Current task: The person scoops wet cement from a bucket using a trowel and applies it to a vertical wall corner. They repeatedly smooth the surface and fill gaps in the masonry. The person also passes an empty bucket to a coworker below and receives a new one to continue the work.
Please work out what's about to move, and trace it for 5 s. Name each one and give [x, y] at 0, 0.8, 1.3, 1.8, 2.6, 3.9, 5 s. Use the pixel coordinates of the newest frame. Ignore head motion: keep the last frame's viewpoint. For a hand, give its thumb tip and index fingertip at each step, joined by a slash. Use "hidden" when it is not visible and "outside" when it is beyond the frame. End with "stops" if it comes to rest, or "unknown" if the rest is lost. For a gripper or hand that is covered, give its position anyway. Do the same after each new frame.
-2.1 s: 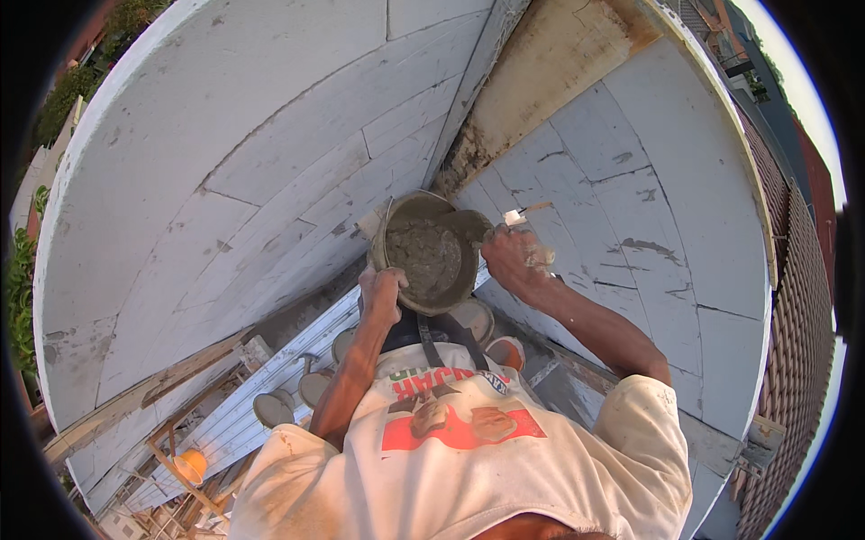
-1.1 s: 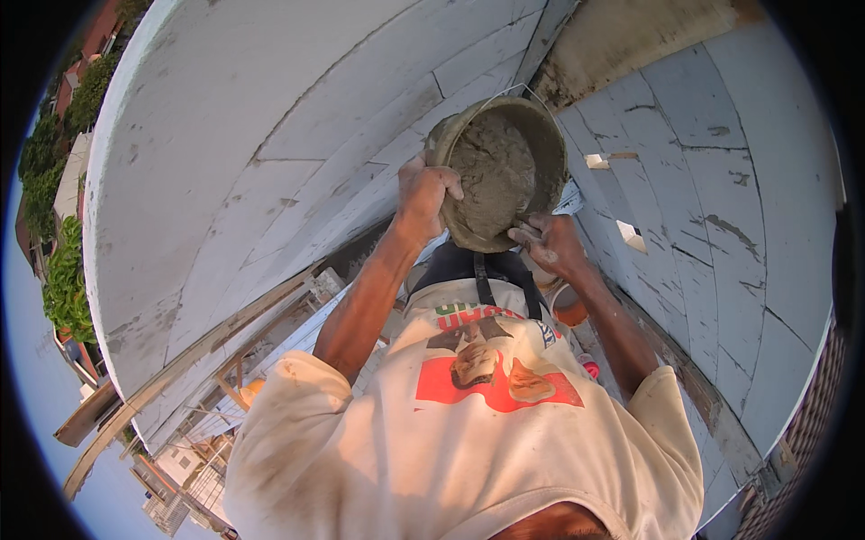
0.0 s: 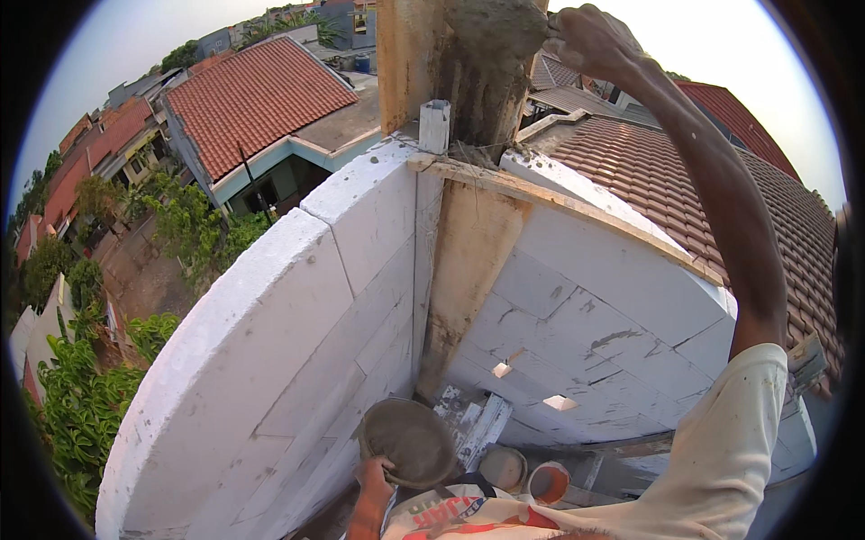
cement-stained bucket with wire handle: [406, 443] [435, 395] [443, 381] [446, 374] [428, 415] [420, 387] [421, 410]
trowel with wooden handle: [524, 28] [461, 381] [457, 400] [487, 368] [521, 20] [446, 400] [542, 93]
left hand: [386, 462]/[381, 461] [414, 419]/[412, 410] [420, 408]/[416, 396] [422, 410]/[417, 404] [414, 439]/[407, 438] [396, 421]/[393, 407] [408, 437]/[397, 428]
right hand: [552, 44]/[571, 48] [484, 404]/[484, 396] [470, 412]/[477, 406] [518, 376]/[529, 368] [558, 43]/[565, 33] [463, 409]/[477, 402] [582, 142]/[587, 118]

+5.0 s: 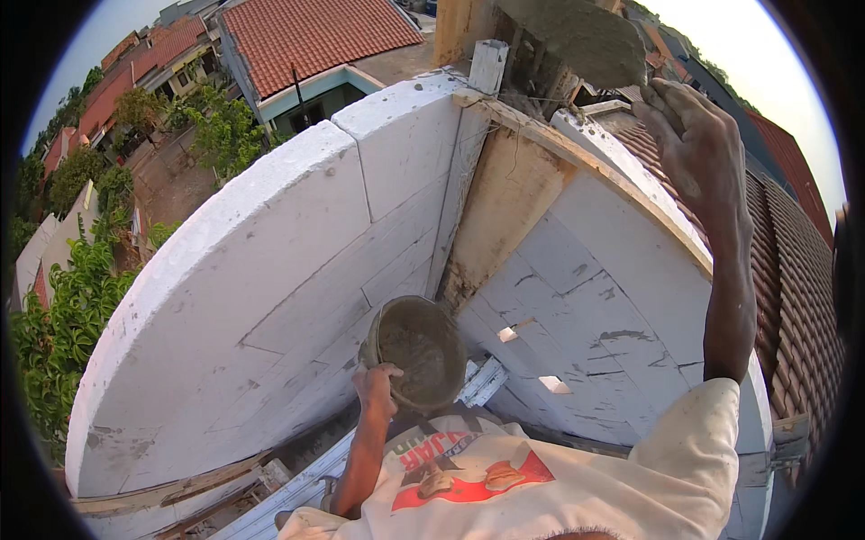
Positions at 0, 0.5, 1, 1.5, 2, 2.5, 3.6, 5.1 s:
cement-stained bucket with wire handle: [415, 354] [412, 346] [410, 332] [420, 310] [429, 335] [429, 331] [442, 313] [428, 331]
trowel with wooden handle: [608, 57] [443, 338] [424, 364] [471, 307] outside [562, 218] [441, 344] [653, 29]
left hand: [395, 377]/[386, 366] [393, 351]/[382, 343] [377, 344]/[372, 323] [380, 315]/[377, 305] [405, 350]/[398, 339] [405, 345]/[395, 329] [409, 329]/[400, 310] [399, 348]/[385, 334]
right hand: [642, 117]/[652, 96] [463, 359]/[463, 354] [441, 381]/[458, 379] [515, 324]/[530, 322] [636, 21]/[646, 26] [599, 268]/[605, 241] [461, 366]/[472, 362] [672, 84]/[675, 72]

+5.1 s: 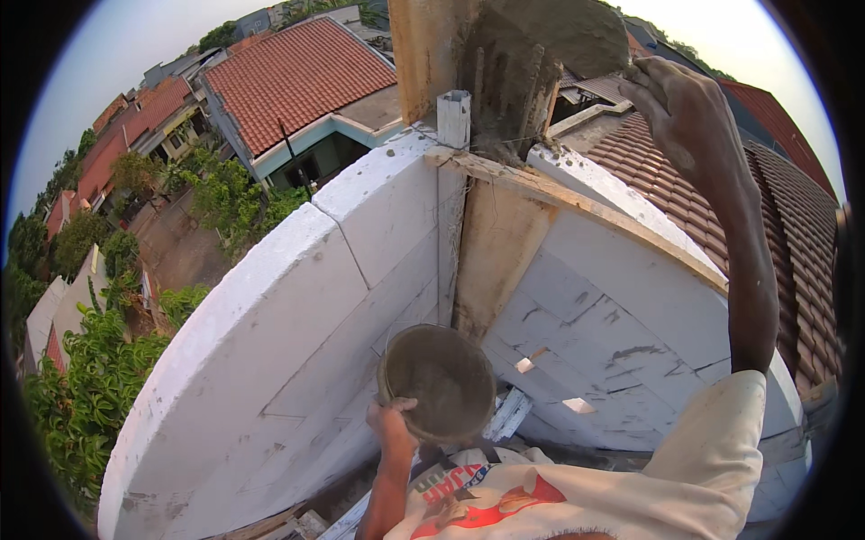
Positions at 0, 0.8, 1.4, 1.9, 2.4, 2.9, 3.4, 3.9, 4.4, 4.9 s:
cement-stained bucket with wire handle: [435, 383] [450, 367] [454, 361] [449, 369] [435, 403] [431, 392] [452, 364] [449, 369] [458, 357] [422, 402]
trowel with wooden handle: [595, 43] [493, 364] [462, 391] [531, 317] [547, 13] [563, 163] [476, 370] [458, 392] [482, 376] [571, 57]
left hand: [409, 404]/[395, 392] [420, 380]/[409, 375] [416, 385]/[405, 366] [410, 393]/[397, 362] [403, 422]/[390, 413] [409, 410]/[395, 399] [429, 381]/[414, 373] [425, 398]/[415, 395] [414, 388]/[401, 355] [397, 420]/[382, 410]
right hand: [624, 99]/[626, 83] [511, 384]/[509, 371] [483, 411]/[493, 406] [579, 330]/[592, 334] [572, 43]/[580, 33] [618, 230]/[619, 195] [503, 391]/[497, 376] [481, 407]/[488, 403] [513, 400]/[519, 391] [615, 71]/[617, 79]

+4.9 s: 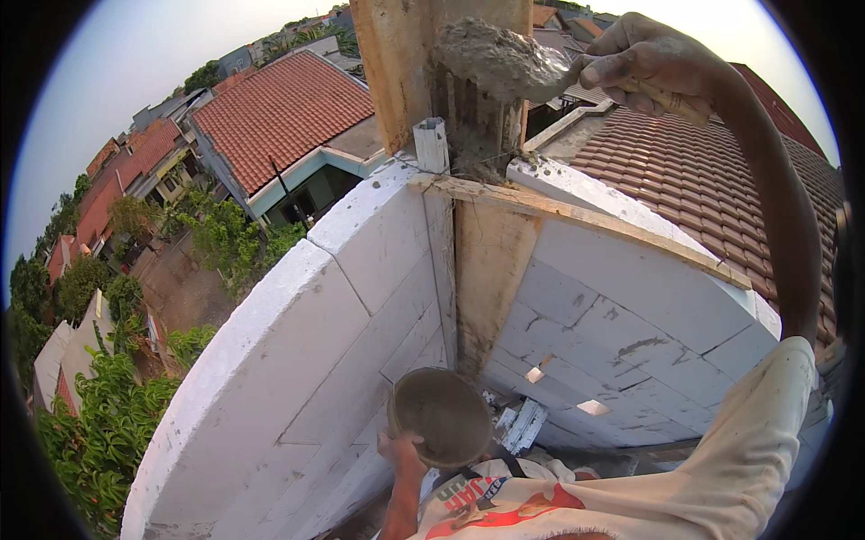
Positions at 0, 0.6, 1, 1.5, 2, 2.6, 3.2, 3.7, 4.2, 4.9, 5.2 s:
cement-stained bucket with wire handle: [439, 417] [432, 434] [437, 432] [439, 437] [448, 438] [441, 442] [424, 466] [364, 533] outside outside outside
trowel with wooden handle: [543, 72] [477, 65] [470, 67] [465, 69] [469, 83] [471, 94] [421, 317] [381, 494] outside outside outside
left hand: [415, 437]/[400, 428] [414, 454]/[399, 452] [421, 459]/[407, 456] [423, 460]/[410, 459] [434, 460]/[422, 460] [436, 460]/[419, 465] [413, 482]/[404, 487] outside outside outside outside
right hand: [584, 79]/[591, 86] [472, 60]/[487, 46] [447, 54]/[461, 38] [634, 60]/[641, 46] [712, 107]/[721, 102] [704, 89]/[714, 78] [456, 424]/[450, 405] [416, 497]/[420, 485] outside outside outside

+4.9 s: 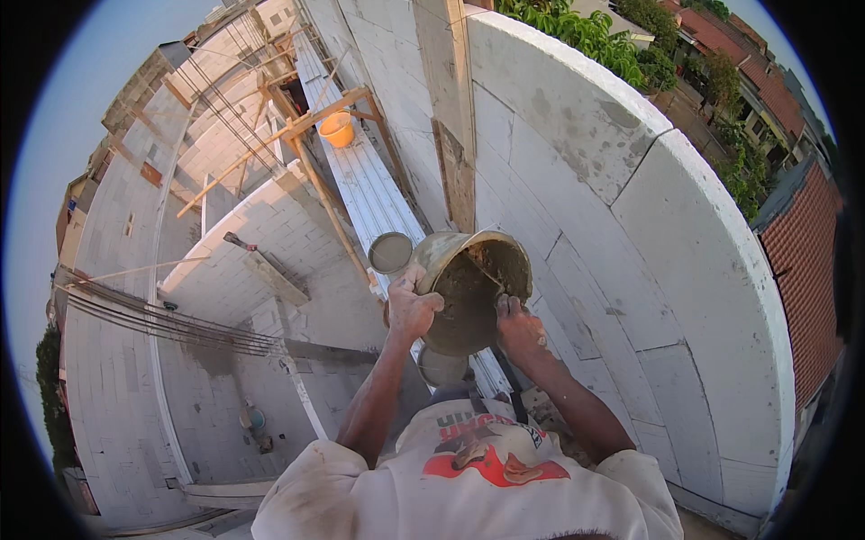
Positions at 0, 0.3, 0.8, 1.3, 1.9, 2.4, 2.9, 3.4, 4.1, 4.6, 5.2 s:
cement-stained bucket with wire handle: [469, 290] [451, 280] [366, 362] [342, 391] [340, 304] [320, 174] [334, 132] [353, 117] [371, 94] [356, 84] [361, 92]
trowel with wooden handle: [492, 277] [488, 266] [555, 367] [535, 339] [505, 284] [462, 219] [436, 203] [398, 179] [374, 123] [349, 104] [345, 41]
left hand: [436, 300]/[420, 292] [416, 296]/[405, 289] [358, 374]/[346, 374] [341, 411]/[329, 415] [330, 319]/[323, 322] [306, 183]/[300, 189] [320, 127]/[315, 132] [340, 118]/[345, 114] [359, 93]/[360, 88] [356, 81]/[360, 78] [361, 86]/[366, 83]
right hand: [510, 324]/[508, 305] [510, 310]/[514, 296] [556, 390]/[561, 395] [550, 354]/[553, 359] [509, 295]/[516, 300] [461, 225]/[472, 231] [432, 205]/[439, 217] [381, 180]/[387, 192] [358, 130]/[362, 133] [335, 105]/[335, 112] [327, 42]/[326, 51]

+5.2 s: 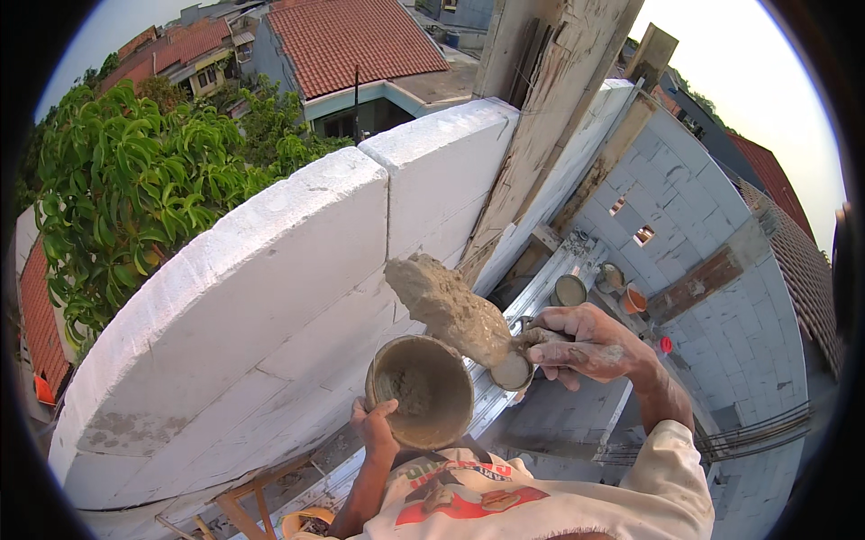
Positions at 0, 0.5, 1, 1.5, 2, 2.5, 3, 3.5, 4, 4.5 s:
cement-stained bucket with wire handle: [420, 391] [420, 397] [477, 351] [495, 332] [505, 332] [491, 333] [426, 382] [436, 375] [483, 345] [481, 335]
trowel with wooden handle: [484, 328] [582, 123] [499, 339] [505, 342] [505, 361] [486, 364] [540, 111] [523, 316] [476, 360] [506, 342]
left hand: [394, 402]/[379, 398] [397, 410]/[383, 401] [443, 352]/[434, 339] [465, 337]/[453, 330] [474, 360]/[463, 351] [446, 329]/[436, 332] [407, 390]/[390, 386] [408, 385]/[395, 379] [444, 342]/[433, 333] [449, 350]/[437, 346]
right hand: [536, 350]/[542, 354] [606, 148]/[577, 157] [510, 383]/[512, 360] [513, 379]/[516, 361] [517, 382]/[518, 378] [495, 394]/[502, 392] [593, 130]/[580, 155] [550, 339]/[525, 343] [498, 395]/[495, 375] [507, 377]/[511, 354]

